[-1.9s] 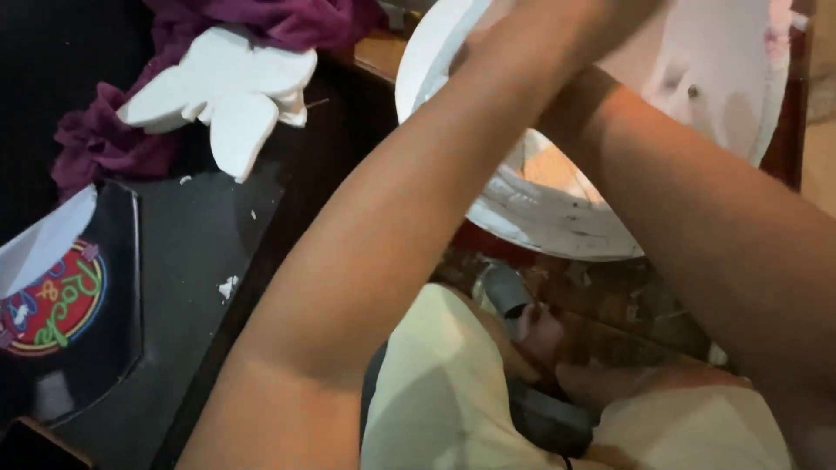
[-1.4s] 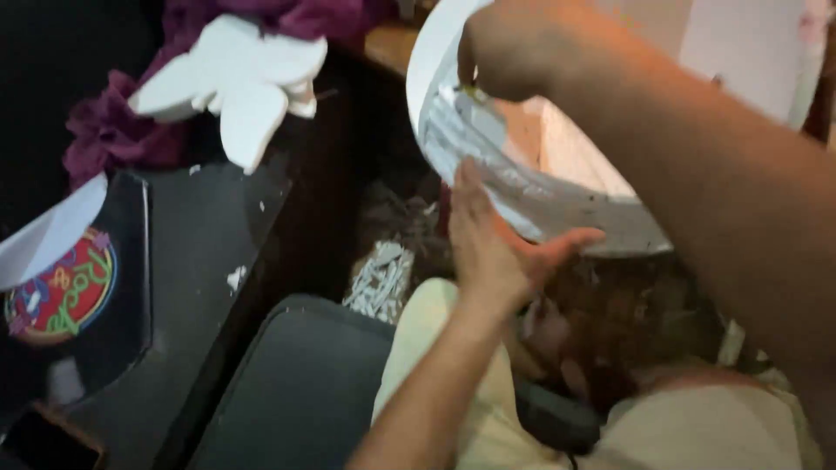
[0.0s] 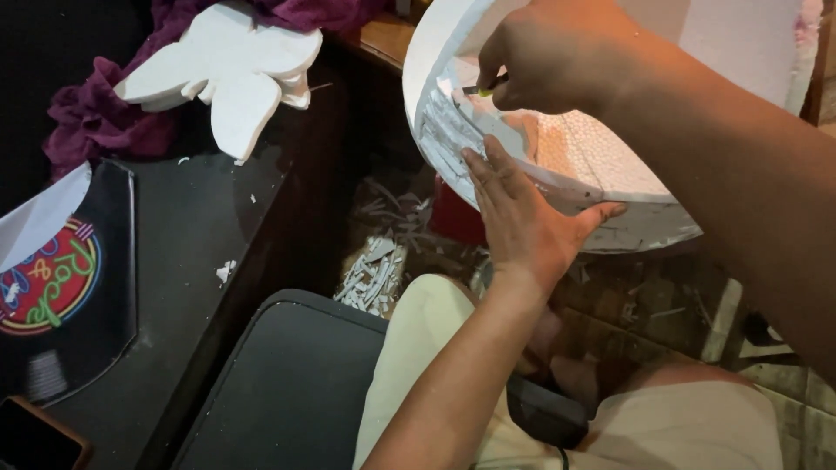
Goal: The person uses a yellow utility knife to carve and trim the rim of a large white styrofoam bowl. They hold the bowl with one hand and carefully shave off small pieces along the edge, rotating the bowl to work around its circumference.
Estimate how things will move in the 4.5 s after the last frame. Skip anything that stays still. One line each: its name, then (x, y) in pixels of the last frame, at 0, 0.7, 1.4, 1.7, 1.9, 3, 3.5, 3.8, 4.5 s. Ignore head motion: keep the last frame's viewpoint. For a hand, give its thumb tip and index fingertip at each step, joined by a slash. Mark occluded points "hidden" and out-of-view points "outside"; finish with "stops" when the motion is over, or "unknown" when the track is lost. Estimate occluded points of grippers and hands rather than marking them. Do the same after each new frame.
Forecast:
yellow utility knife: (485, 91) (463, 89) (488, 107) (485, 105) (471, 100) hidden (473, 99) (480, 104) (489, 111)
left hand: (620, 207)/(482, 143) (611, 205)/(485, 136) (615, 206)/(483, 140) (610, 207)/(485, 141) (607, 208)/(493, 143) (418, 18)/(401, 46) (467, 86)/(446, 100) (468, 94)/(452, 104) (471, 99)/(456, 111)
right hand: (501, 97)/(488, 81) (483, 92)/(476, 92) (506, 113)/(491, 105) (529, 113)/(496, 107) (525, 130)/(511, 129) (503, 96)/(502, 105) (506, 92)/(503, 107) (495, 97)/(482, 102) (506, 115)/(492, 108)

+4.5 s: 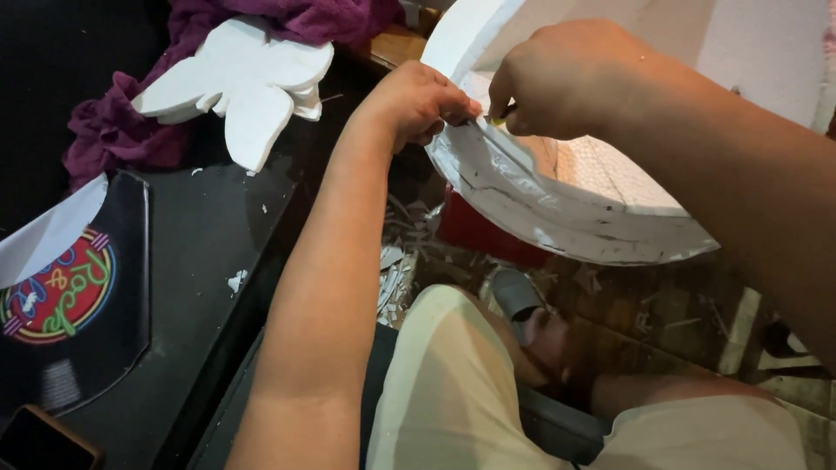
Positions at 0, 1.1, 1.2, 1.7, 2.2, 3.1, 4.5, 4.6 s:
large white styrofoam bowl: (634, 94) (638, 95) (638, 86) (640, 90) (632, 95) (598, 73) (602, 84) (603, 84)
yellow utility knife: (498, 121) (585, 178) (593, 184) (595, 338) (604, 315) (451, 85) hidden hidden
left hand: (479, 110)/(465, 121) (479, 107)/(467, 115) (476, 103)/(464, 110) (592, 51)/(584, 66) (542, 181)/(449, 136) (562, 177)/(453, 173) (553, 178)/(451, 176) (553, 177)/(450, 176)
right hand: (514, 125)/(500, 118) (575, 153)/(551, 154) (613, 186)/(590, 186) (610, 354)/(599, 326) (620, 329)/(611, 303) (503, 72)/(498, 85) (480, 94)/(479, 109) (481, 92)/(482, 109)

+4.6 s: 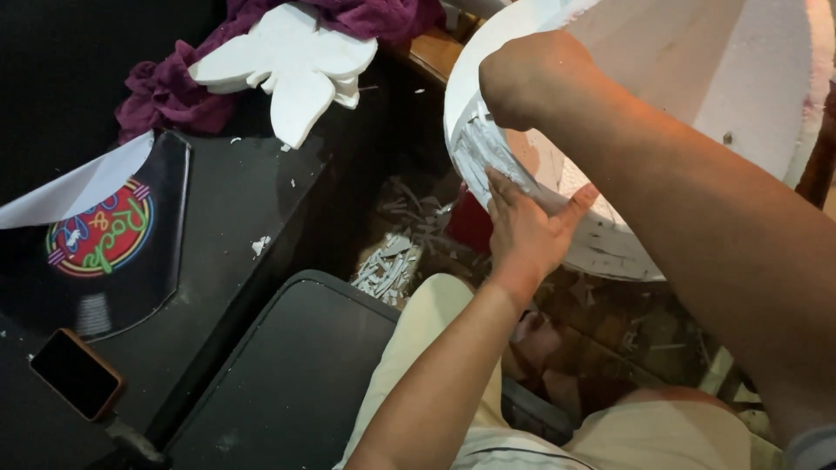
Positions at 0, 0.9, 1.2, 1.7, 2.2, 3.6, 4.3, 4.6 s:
yellow utility knife: hidden hidden (493, 127) (482, 128) hidden hidden (510, 143) (555, 201)
left hand: (590, 189)/(486, 175) (591, 192)/(490, 173) (589, 191)/(490, 173) (588, 194)/(495, 173) (592, 193)/(496, 176) (498, 129)/(490, 134) (497, 133)/(491, 130) (479, 136)/(480, 137)
right hand: (531, 101)/(529, 116) (530, 104)/(523, 113) (533, 108)/(533, 121) (523, 119)/(520, 130) (540, 117)/(536, 133) (534, 120)/(539, 133) (543, 124)/(545, 132) (594, 204)/(581, 199)

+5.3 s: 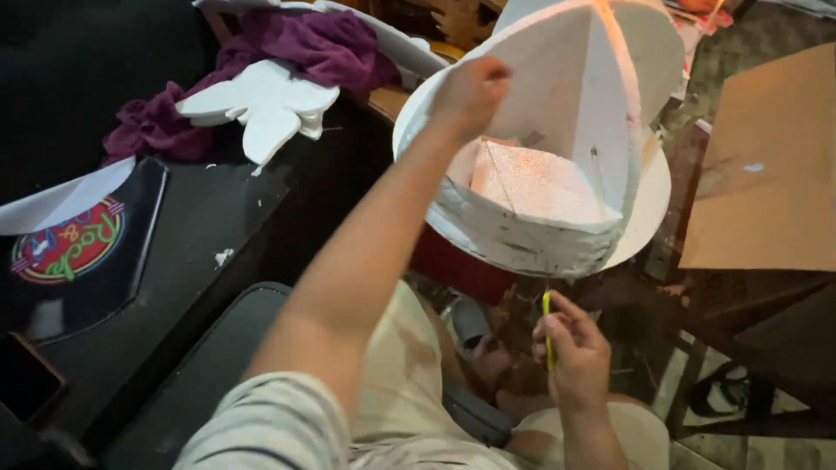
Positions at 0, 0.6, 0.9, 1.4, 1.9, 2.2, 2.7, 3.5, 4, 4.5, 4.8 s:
large white styrofoam bowl: (546, 137) (547, 132) (541, 131) (549, 126) (565, 116) (577, 125) (579, 130) (571, 132) (577, 133) (566, 128) (575, 128)
yellow utility knife: (547, 313) (520, 325) (522, 318) (526, 313) (564, 298) (588, 187) (473, 96) (457, 121) (453, 127) (456, 120) (456, 121)
left hand: (503, 92)/(505, 78) (500, 207)/(469, 132) (503, 210)/(474, 157) (508, 209)/(457, 165) (516, 194)/(447, 166) (533, 210)/(455, 176) (545, 227)/(456, 183) (544, 228)/(453, 179) (543, 229)/(456, 182) (543, 223)/(455, 176) (540, 219)/(454, 179)
right hand: (549, 318)/(551, 296) (524, 333)/(521, 313) (525, 327)/(525, 307) (529, 320)/(527, 301) (567, 307)/(564, 287) (599, 205)/(596, 190) (487, 88)/(475, 96) (473, 106)/(481, 110) (468, 112)/(468, 108) (466, 106)/(469, 104) (470, 107)/(475, 99)

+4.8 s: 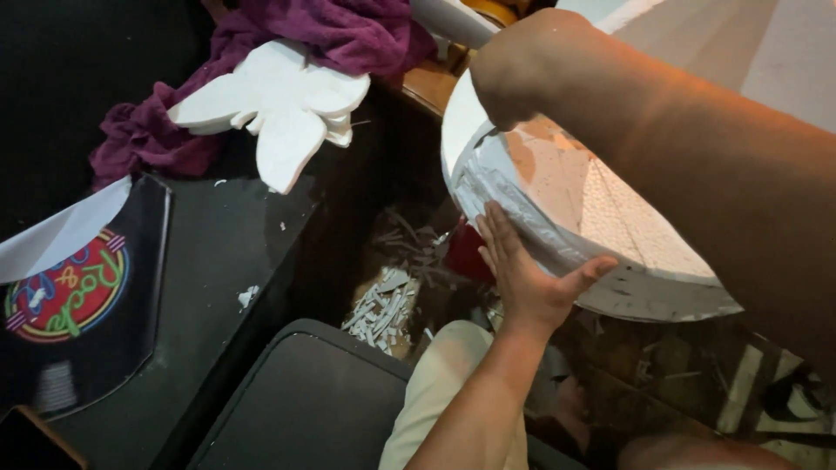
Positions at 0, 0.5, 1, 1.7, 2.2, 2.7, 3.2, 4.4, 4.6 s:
yellow utility knife: (492, 133) (484, 136) (492, 135) (495, 136) hidden hidden hidden (477, 133) (475, 137)
left hand: (608, 268)/(489, 205) (607, 260)/(486, 209) (609, 259)/(487, 207) (605, 256)/(487, 204) (603, 253)/(486, 203) (603, 253)/(486, 205) (606, 257)/(488, 205) (603, 252)/(491, 205) (604, 251)/(491, 206)
right hand: (513, 118)/(517, 103) (502, 124)/(500, 103) (502, 126)/(515, 126) (503, 131)/(521, 132) (498, 141)/(514, 139) (497, 144)/(511, 143) (504, 145)/(514, 145) (498, 116)/(506, 113) (502, 111)/(500, 114)

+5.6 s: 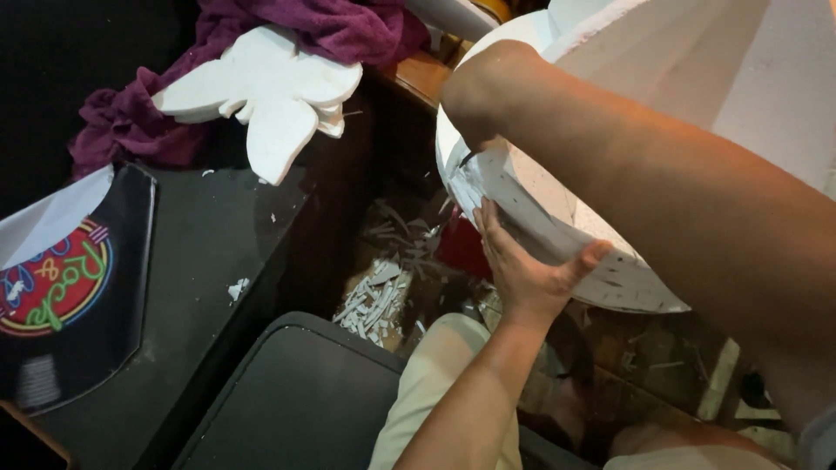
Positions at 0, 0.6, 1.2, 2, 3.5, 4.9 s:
large white styrofoam bowl: (647, 133) (652, 139) (653, 137) (653, 139) (701, 140) (706, 164)
yellow utility knife: (470, 155) (464, 160) (468, 163) (576, 140) (608, 275) (618, 296)
left hand: (611, 262)/(485, 205) (598, 258)/(483, 210) (596, 256)/(483, 207) (600, 247)/(487, 204) (590, 130)/(538, 81) (592, 136)/(561, 111)
right hand: (477, 142)/(478, 140) (475, 144)/(479, 140) (478, 150)/(480, 149) (577, 161)/(566, 150) (606, 288)/(620, 254) (607, 311)/(632, 278)

